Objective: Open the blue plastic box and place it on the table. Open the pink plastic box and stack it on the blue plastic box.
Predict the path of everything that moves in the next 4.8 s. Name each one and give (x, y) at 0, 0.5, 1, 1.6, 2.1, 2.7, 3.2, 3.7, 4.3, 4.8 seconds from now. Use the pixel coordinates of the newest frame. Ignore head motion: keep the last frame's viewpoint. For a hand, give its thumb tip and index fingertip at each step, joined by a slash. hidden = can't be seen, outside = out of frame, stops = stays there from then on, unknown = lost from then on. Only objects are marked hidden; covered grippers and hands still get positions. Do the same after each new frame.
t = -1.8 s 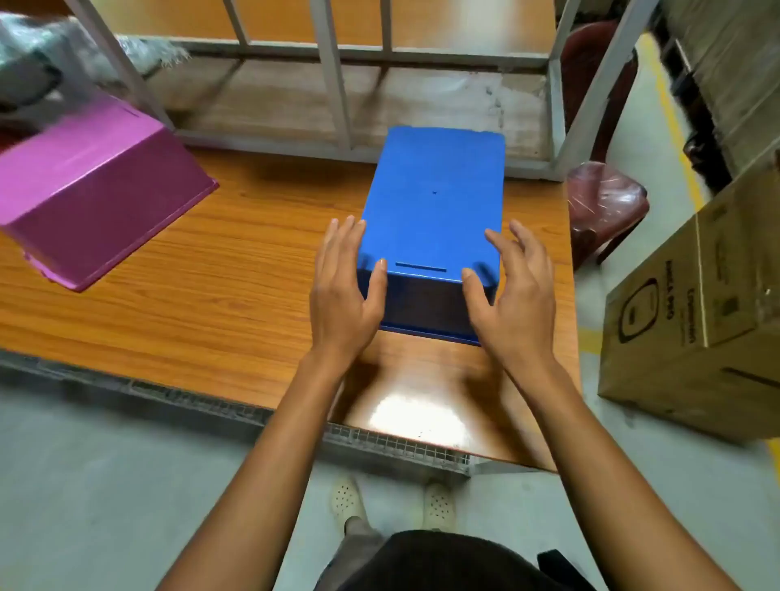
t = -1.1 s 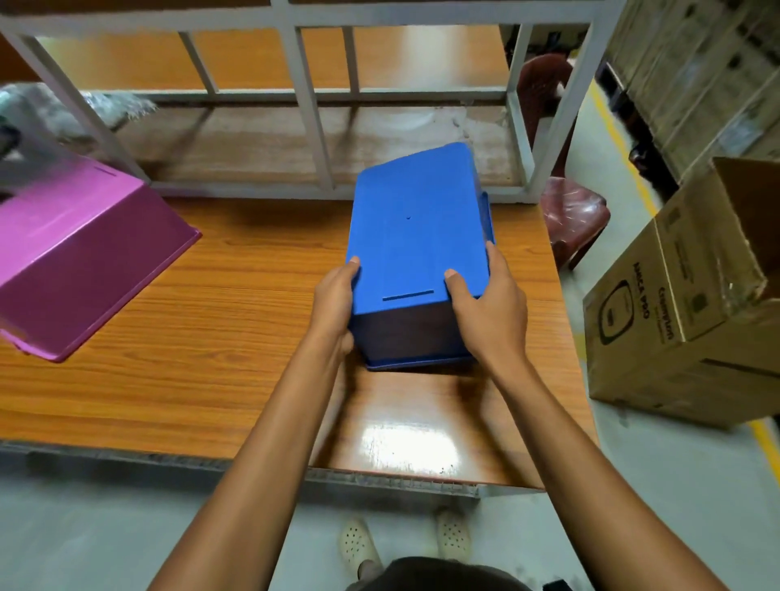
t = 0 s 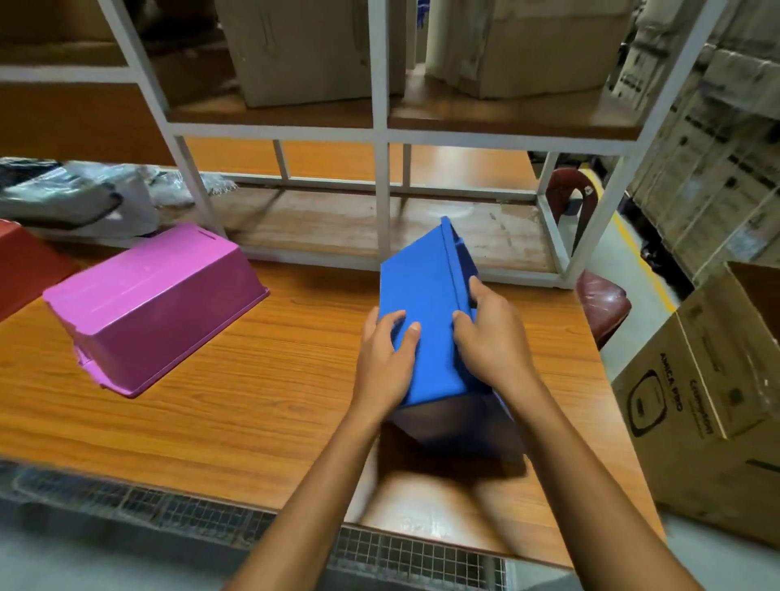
blue plastic box: (439, 341) (399, 354) (389, 361) (449, 270) (551, 306) (533, 331) (528, 329) (537, 305) stops
left hand: (411, 325)/(404, 312) (361, 336)/(352, 318) (314, 368)/(328, 360) (353, 260)/(391, 257) (501, 279)/(532, 283) (512, 302)/(536, 312) (515, 295)/(535, 305) (565, 279)/(546, 237) (320, 411)/(299, 376) (26, 493)/(4, 461)
right hand: (461, 310)/(466, 282) (442, 348)/(436, 323) (438, 381)/(448, 361) (515, 288)/(523, 268) (651, 309)/(650, 293) (644, 329)/(644, 310) (632, 324)/(639, 306) (646, 299)/(662, 258) (395, 416)/(401, 362) (136, 473)/(153, 406)

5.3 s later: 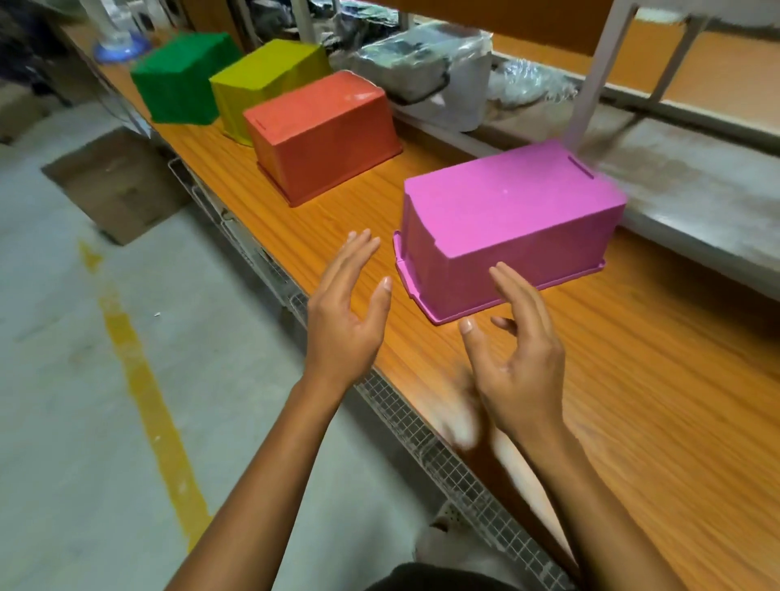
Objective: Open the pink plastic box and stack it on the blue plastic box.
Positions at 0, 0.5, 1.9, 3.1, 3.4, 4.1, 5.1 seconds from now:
pink plastic box: (506, 229) (506, 229) (499, 208) (461, 181) (445, 182) (439, 186) outside
left hand: (387, 276)/(378, 241) (432, 173)/(433, 148) (456, 152)/(464, 155) (445, 105)/(459, 103) (412, 133)/(420, 134) (392, 151)/(407, 155) (500, 577)/(542, 588)
right hand: (472, 317)/(495, 270) (486, 223)/(523, 200) (498, 134)/(545, 141) (474, 209)/(506, 202) (473, 218)/(517, 184) (451, 210)/(467, 213) outside

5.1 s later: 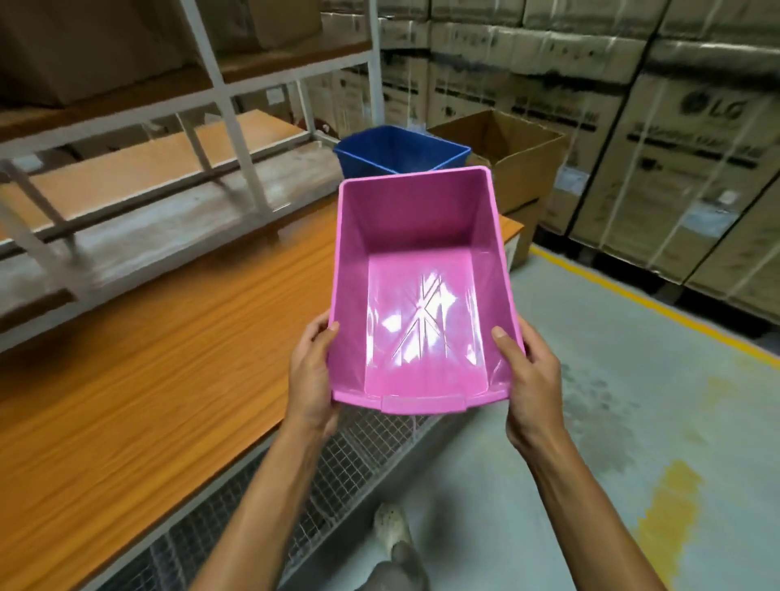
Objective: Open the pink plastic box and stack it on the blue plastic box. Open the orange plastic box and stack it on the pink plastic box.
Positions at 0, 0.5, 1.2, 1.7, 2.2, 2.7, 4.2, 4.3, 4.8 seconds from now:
pink plastic box: (420, 292) (457, 147) (417, 64) (420, 96) (416, 133) (426, 121) hidden hidden hidden
left hand: (338, 328)/(346, 316) (391, 170)/(401, 165) (382, 84)/(379, 90) (392, 100)/(397, 99) (386, 136)/(365, 135) (411, 123)/(388, 116) outside outside unknown
right hand: (490, 331)/(494, 307) (518, 168)/(519, 151) (465, 61)/(456, 57) (449, 91)/(446, 86) (441, 124)/(434, 112) (441, 122)/(431, 108) outside outside outside

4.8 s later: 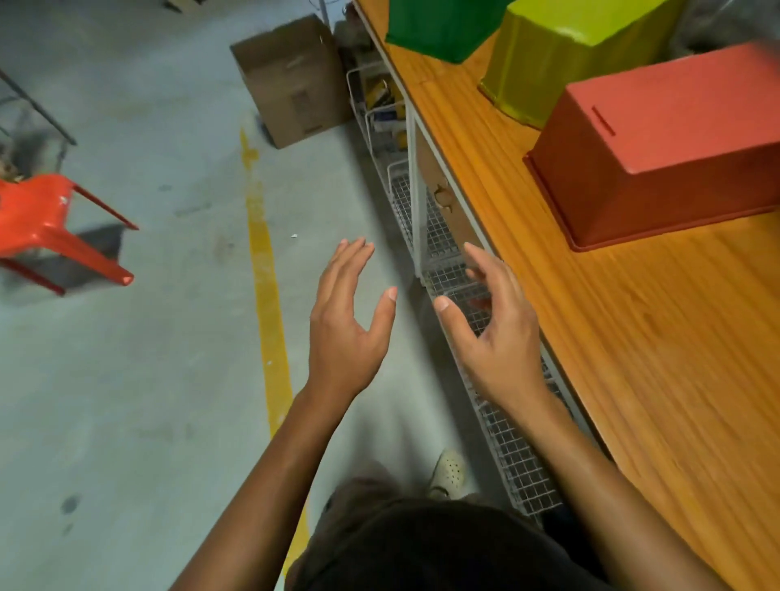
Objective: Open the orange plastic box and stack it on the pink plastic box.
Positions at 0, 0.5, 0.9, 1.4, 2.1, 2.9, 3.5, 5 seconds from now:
orange plastic box: (658, 146) (658, 146) (658, 146) (658, 146) (673, 156) (680, 122) (665, 104) (678, 235)
left hand: (387, 285)/(370, 247) (451, 117)/(456, 85) (545, 45)/(564, 13) (648, 56)/(663, 26) (664, 74)/(672, 90) (715, 1)/(722, 16) outside (663, 126)/(681, 144)
right hand: (441, 295)/(466, 244) (498, 134)/(534, 109) (589, 78)/(640, 64) (667, 111)/(756, 109) (708, 97)/(747, 109) (732, 39)/outside (747, 30)/(741, 3) (683, 253)/(684, 261)

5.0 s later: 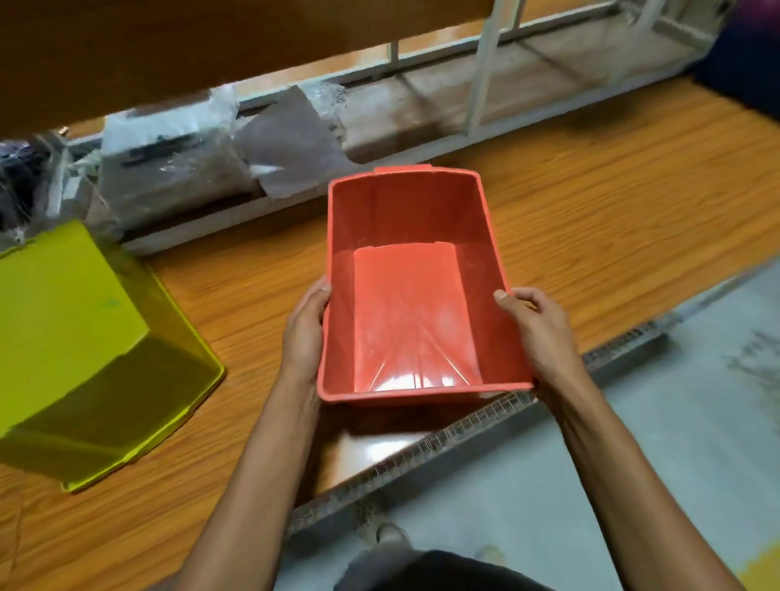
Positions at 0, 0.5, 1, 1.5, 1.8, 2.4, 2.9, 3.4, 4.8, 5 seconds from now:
orange plastic box: (418, 286) (705, 344) outside outside outside outside outside outside (769, 36) (757, 42)
left hand: (337, 283)/(345, 271) (675, 344)/(668, 313) outside outside outside outside outside outside outside outside
right hand: (496, 292)/(497, 292) outside outside outside outside outside outside outside outside outside

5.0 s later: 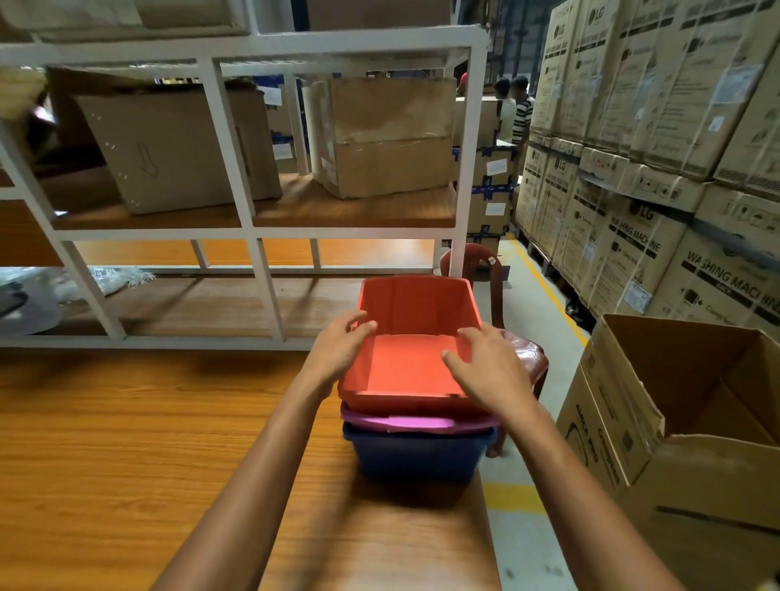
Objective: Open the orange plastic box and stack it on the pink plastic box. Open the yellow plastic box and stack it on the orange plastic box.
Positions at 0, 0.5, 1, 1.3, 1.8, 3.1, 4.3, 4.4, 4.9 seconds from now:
left hand: (374, 320)/(371, 312) (340, 398)/(332, 368) (196, 588)/(190, 552) outside outside outside outside outside outside
right hand: (444, 350)/(460, 330) (414, 403)/(417, 379) (296, 556)/(300, 514) outside outside outside outside outside outside

